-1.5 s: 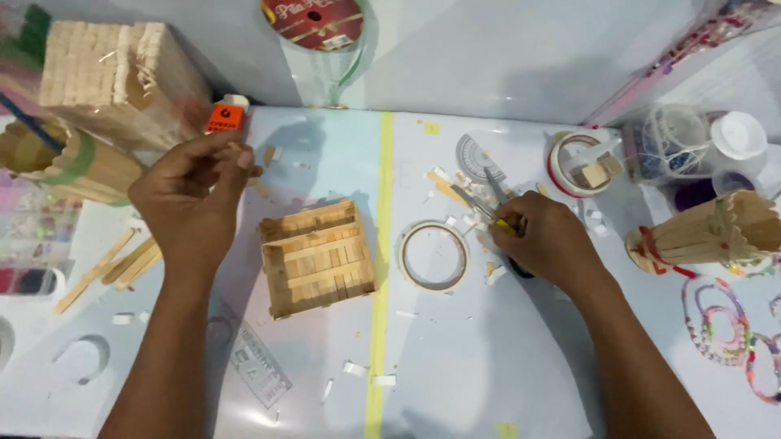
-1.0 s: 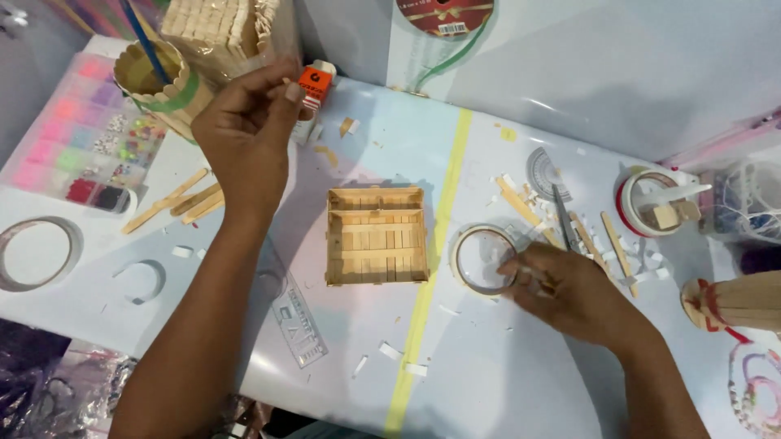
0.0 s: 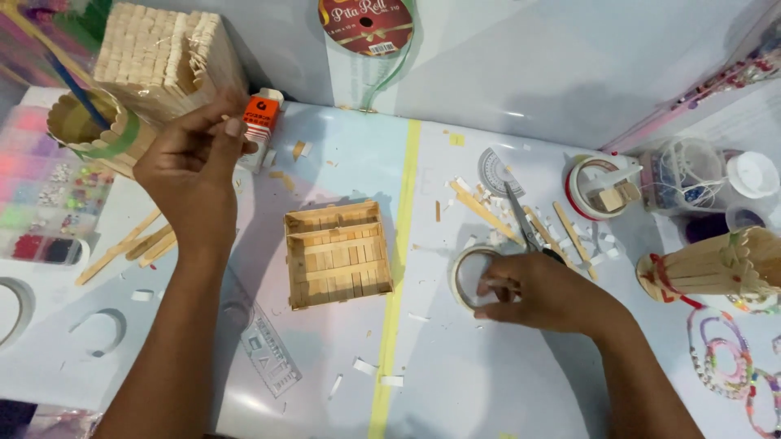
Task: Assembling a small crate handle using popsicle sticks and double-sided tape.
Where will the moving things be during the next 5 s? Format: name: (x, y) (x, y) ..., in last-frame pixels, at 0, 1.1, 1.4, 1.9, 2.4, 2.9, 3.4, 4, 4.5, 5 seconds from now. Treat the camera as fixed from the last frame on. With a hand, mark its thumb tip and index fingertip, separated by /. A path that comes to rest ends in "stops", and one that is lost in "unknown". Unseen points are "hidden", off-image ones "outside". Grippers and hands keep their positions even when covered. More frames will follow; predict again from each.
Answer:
yellow utility knife: hidden (471, 222) (480, 258) (473, 267) (469, 270) (474, 269) (471, 272) stops
small cut popsicle stick piece: (227, 118) (365, 200) (395, 227) (405, 234) (413, 245) (417, 244) (417, 246) (417, 246) (417, 244) hidden
small cut popsicle stick piece: (438, 211) (415, 210) (427, 240) (426, 243) (422, 247) (421, 248) (420, 249) (420, 247) (419, 246) hidden
left hand: (232, 117)/(224, 100) (370, 215)/(375, 188) (391, 233)/(404, 218) (412, 243)/(415, 230) (409, 249)/(414, 234) (410, 251)/(417, 230) (412, 255)/(413, 221) stops
right hand: (481, 317)/(489, 302) (430, 223)/(424, 216) (433, 256)/(429, 248) (430, 257)/(430, 249) (426, 261)/(420, 255) (425, 262)/(422, 253) (422, 260)/(418, 257) (420, 258)/(421, 257) (423, 257)/(418, 259) (415, 258)/(414, 257)

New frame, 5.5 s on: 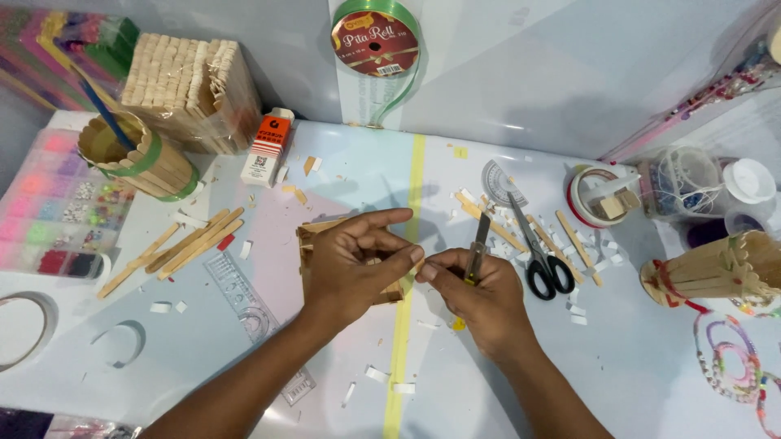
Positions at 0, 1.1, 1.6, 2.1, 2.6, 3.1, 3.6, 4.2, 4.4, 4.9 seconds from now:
white double-sided tape roll: hidden (492, 293) (492, 293) (492, 293) (492, 293) (492, 293) (492, 293) (492, 293) (492, 293) (510, 298)
yellow utility knife: (471, 277) (471, 189) (454, 190) (456, 198) stops
small cut popsicle stick piece: hidden (398, 237) (403, 243) (412, 257) (412, 255) (414, 247) (422, 255) (470, 295) (519, 298) (546, 270)
left hand: (418, 259)/(413, 215) (391, 228)/(372, 181) (395, 233)/(379, 183) (410, 249)/(394, 194) (410, 247)/(394, 193) (415, 254)/(401, 198) (422, 274)/(414, 202) (419, 254)/(428, 207) (447, 280)/(464, 261) (478, 305)/(485, 314)
right hand: (431, 272)/(423, 273) (486, 193)/(468, 192) (455, 194)/(458, 190) (421, 271)/(403, 233) (416, 266)/(401, 237) (416, 266)/(403, 237) (431, 252)/(421, 256) (482, 286)/(475, 289) (533, 289)/(522, 291) (562, 265)/(550, 268)

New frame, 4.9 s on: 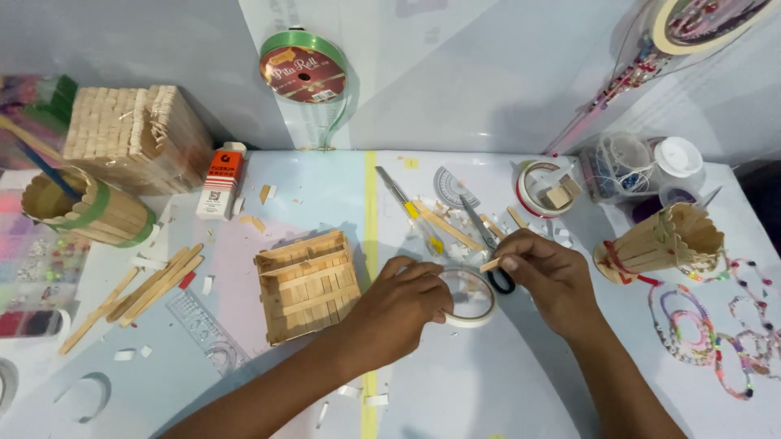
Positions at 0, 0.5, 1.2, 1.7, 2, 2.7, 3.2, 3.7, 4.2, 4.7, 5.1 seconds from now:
white double-sided tape roll: (464, 296) (462, 288) (434, 272) (441, 287) (427, 290) (409, 319) (447, 331) (464, 285) (435, 295) (440, 294) (434, 291)
small cut popsicle stick piece: (491, 265) (472, 214) (452, 217) (445, 214) (419, 227) (431, 266) (459, 245) (466, 228) (436, 235) (450, 225) (429, 240)
left hand: (435, 307)/(442, 315) (419, 302)/(434, 297) (403, 272)/(414, 258) (401, 297)/(417, 285) (413, 298)/(429, 281) (391, 286)/(418, 267) (430, 315)/(457, 281) (429, 305)/(425, 343) (433, 324)/(425, 294) (428, 312)/(424, 290) (435, 312)/(430, 292)
right hand: (503, 258)/(494, 262) (488, 215)/(472, 222) (470, 218)/(459, 229) (465, 215)/(458, 215) (439, 228)/(433, 231) (445, 263)/(438, 262) (471, 244)/(458, 246) (486, 229)/(483, 224) (454, 235)/(451, 237) (468, 224)/(461, 231) (448, 243)/(442, 242)

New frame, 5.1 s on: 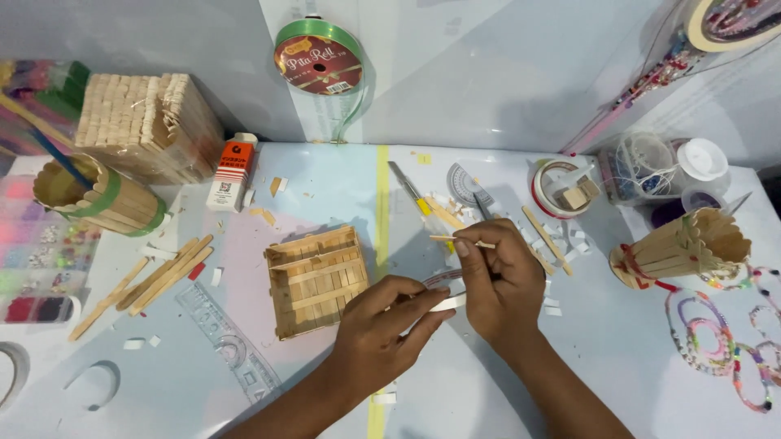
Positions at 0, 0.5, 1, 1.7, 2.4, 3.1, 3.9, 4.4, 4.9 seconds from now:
white double-sided tape roll: (448, 290) (469, 277) (434, 287) (458, 279) (443, 289) (461, 344) (454, 289) (450, 287) (454, 276)
small cut popsicle stick piece: (444, 238) (481, 223) (478, 217) (475, 210) (449, 232) (413, 258) (477, 220) (464, 224) (468, 219)
left hand: (448, 312)/(444, 291) (434, 298)/(432, 284) (443, 304)/(443, 304) (430, 296)/(432, 278) (404, 289)/(432, 285) (463, 348)/(453, 319) (436, 303)/(436, 289) (434, 299)/(435, 286) (431, 294)/(429, 292)
right hand: (464, 242)/(458, 240) (501, 228)/(499, 227) (441, 264)/(436, 252) (488, 213)/(485, 222) (466, 232)/(458, 237) (427, 253)/(426, 262) (496, 227)/(489, 229) (481, 230)/(476, 231) (485, 225)/(484, 225)

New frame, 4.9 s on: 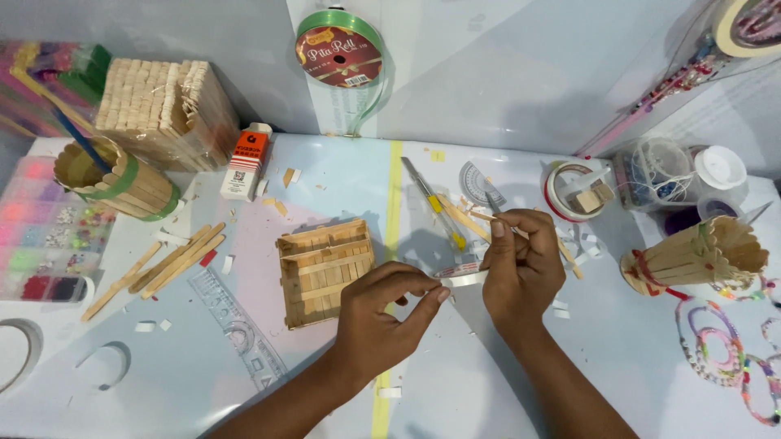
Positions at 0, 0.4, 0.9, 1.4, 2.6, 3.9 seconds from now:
white double-sided tape roll: (467, 273) (468, 270) (473, 267) (475, 268) (426, 326) (424, 329)
small cut popsicle stick piece: (483, 217) (489, 214) (500, 204) (499, 210) (449, 261) (456, 280)
left hand: (444, 290)/(442, 288) (434, 282)/(433, 263) (424, 276)/(431, 260) (445, 288)/(442, 259) (425, 282)/(441, 277) (433, 290)/(447, 274)
right hand: (501, 224)/(500, 223) (509, 221)/(504, 224) (518, 211)/(506, 218) (518, 215)/(507, 221) (464, 252)/(455, 258) (474, 280)/(468, 280)

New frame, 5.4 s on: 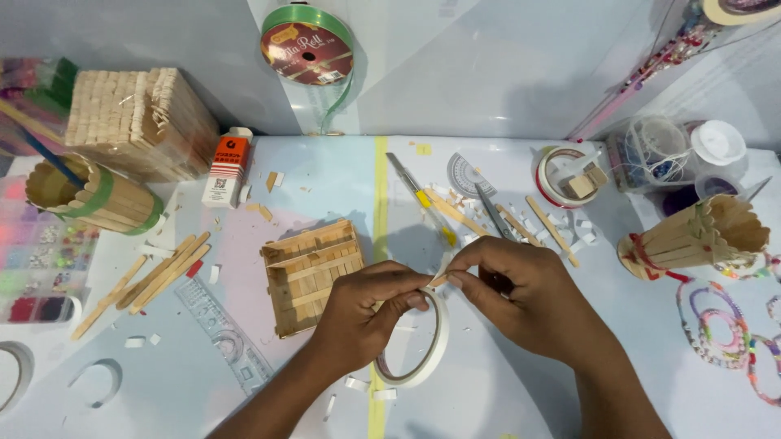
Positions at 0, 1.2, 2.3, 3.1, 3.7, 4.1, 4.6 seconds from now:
white double-sided tape roll: (411, 335) (439, 320) (418, 313) (421, 311) (421, 311) (423, 306) (454, 263)
small cut popsicle stick piece: (438, 280) (436, 286) (426, 278) (425, 278) (425, 279) (420, 277) (388, 268)
left hand: (421, 295)/(434, 280) (423, 299)/(439, 284) (423, 289)/(429, 282) (427, 291)/(432, 283) (426, 289)/(434, 284) (419, 285)/(424, 272) (403, 274)/(409, 271)
right hand: (453, 280)/(450, 281) (451, 281)/(450, 286) (441, 279)/(436, 274) (421, 285)/(423, 280) (420, 283)/(423, 285) (426, 323)/(420, 312) (441, 280)/(423, 265)

